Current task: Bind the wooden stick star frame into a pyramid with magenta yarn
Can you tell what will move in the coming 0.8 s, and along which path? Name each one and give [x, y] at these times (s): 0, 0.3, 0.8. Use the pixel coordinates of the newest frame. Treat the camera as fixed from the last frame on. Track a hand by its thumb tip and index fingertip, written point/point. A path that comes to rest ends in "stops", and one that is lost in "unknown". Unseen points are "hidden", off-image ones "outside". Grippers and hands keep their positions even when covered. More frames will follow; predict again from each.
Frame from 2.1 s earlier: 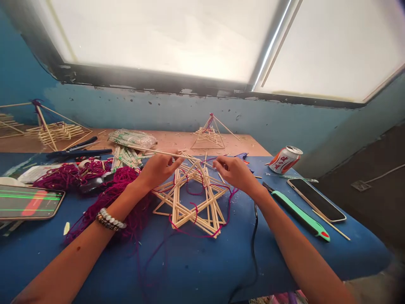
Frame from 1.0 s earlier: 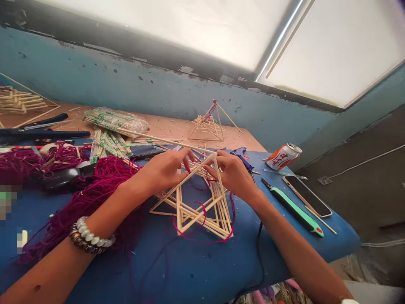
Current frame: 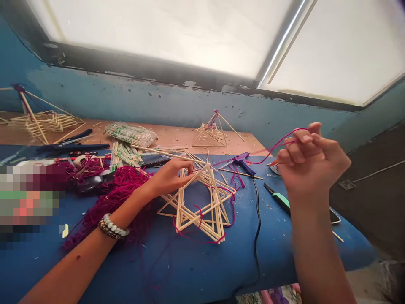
magenta yarn strand: [272, 150] [255, 169] [163, 150]
left hand: [199, 174]/[191, 179] [181, 149]/[174, 159] [155, 135]/[147, 141]
right hand: [308, 135]/[302, 127] [297, 155]/[299, 142] [244, 211]/[242, 213]

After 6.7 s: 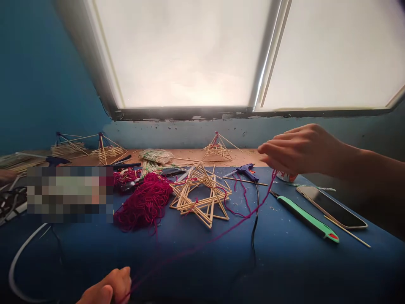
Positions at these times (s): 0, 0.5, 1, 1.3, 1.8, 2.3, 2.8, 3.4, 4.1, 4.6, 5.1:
magenta yarn strand: [234, 226] [225, 153] [221, 128] [206, 133] [201, 145] [201, 143] [204, 145] [199, 171] [199, 175] [200, 178] [199, 173]
right hand: [260, 160]/[271, 158] [248, 124]/[266, 130] [227, 93]/[228, 102] [211, 117]/[206, 134] [196, 134]/[199, 148] [197, 130]/[202, 141] [209, 129]/[212, 138] [209, 139]/[208, 143] [212, 190]/[207, 191] [208, 192]/[201, 184] [212, 168]/[200, 166]

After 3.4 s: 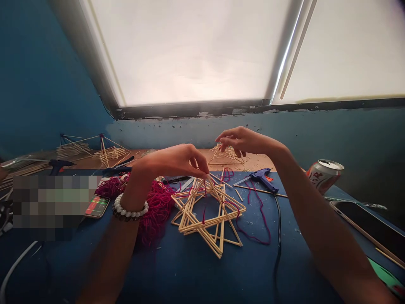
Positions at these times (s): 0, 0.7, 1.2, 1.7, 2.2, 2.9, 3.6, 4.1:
wooden stick star frame: [208, 213] [203, 212] [200, 210] [207, 211] [209, 211] stops
left hand: [211, 179]/[207, 179] [205, 187]/[200, 183] [212, 189]/[197, 185] [210, 185]/[199, 184] [214, 185]/[202, 184] [210, 182]/[202, 183] [212, 183]/[203, 184] [213, 184]/[200, 187]
right hand: [218, 143]/[216, 147] [222, 212]/[216, 211] [216, 213]/[208, 199] [221, 180]/[206, 177] [213, 178]/[208, 180] [220, 182]/[214, 182] [214, 186]/[208, 183] [208, 191]/[209, 193]

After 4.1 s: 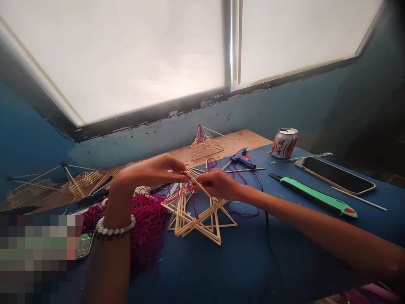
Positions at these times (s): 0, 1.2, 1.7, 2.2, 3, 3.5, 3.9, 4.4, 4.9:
wooden stick star frame: [199, 208] [191, 216] [194, 231] stops
magenta yarn strand: [190, 184] [248, 180] [258, 160] [273, 128] [176, 220] [192, 227] [193, 209] [190, 177] [189, 184]
left hand: [193, 180]/[183, 187] [184, 181]/[183, 184] [191, 164]/[192, 161] [220, 171]/[215, 177] [167, 233]/[174, 235] [174, 241]/[175, 242] [198, 242]/[204, 235] [176, 178]/[181, 171] [181, 181]/[179, 176]
right hand: [193, 188]/[196, 190] [295, 175]/[325, 174] unknown

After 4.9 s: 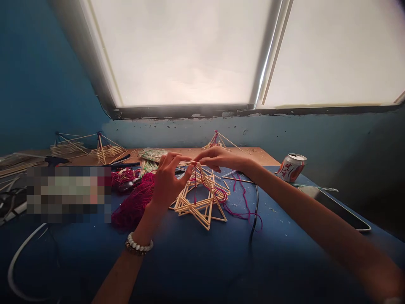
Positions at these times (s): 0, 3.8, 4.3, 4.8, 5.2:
magenta yarn strand: [197, 171] [201, 91] [190, 153] [187, 156] [178, 148]
left hand: [192, 166]/[191, 162] [206, 132]/[208, 150] [199, 107]/[190, 130] [191, 93]/[184, 116] [166, 69]/[169, 92]

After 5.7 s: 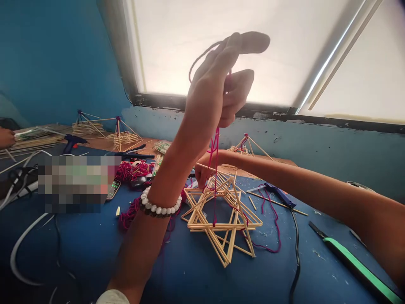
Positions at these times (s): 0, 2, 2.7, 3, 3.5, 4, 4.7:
wooden stick star frame: [221, 216] [221, 216] [221, 216] [221, 216] [221, 216] [221, 216] [227, 208]
magenta yarn strand: [216, 150] [220, 163] [220, 164] [220, 178] [224, 178] [237, 185] [261, 119]
magenta yarn strand: [277, 233] [277, 233] [264, 208] [269, 169] [288, 79] [278, 43] [261, 116]
left hand: [240, 30]/[264, 54] [256, 44]/[248, 91] [273, 57]/[266, 89] [284, 93]/[283, 126] [305, 85]/[291, 129] [302, 76]/[278, 126] outside/[310, 53]

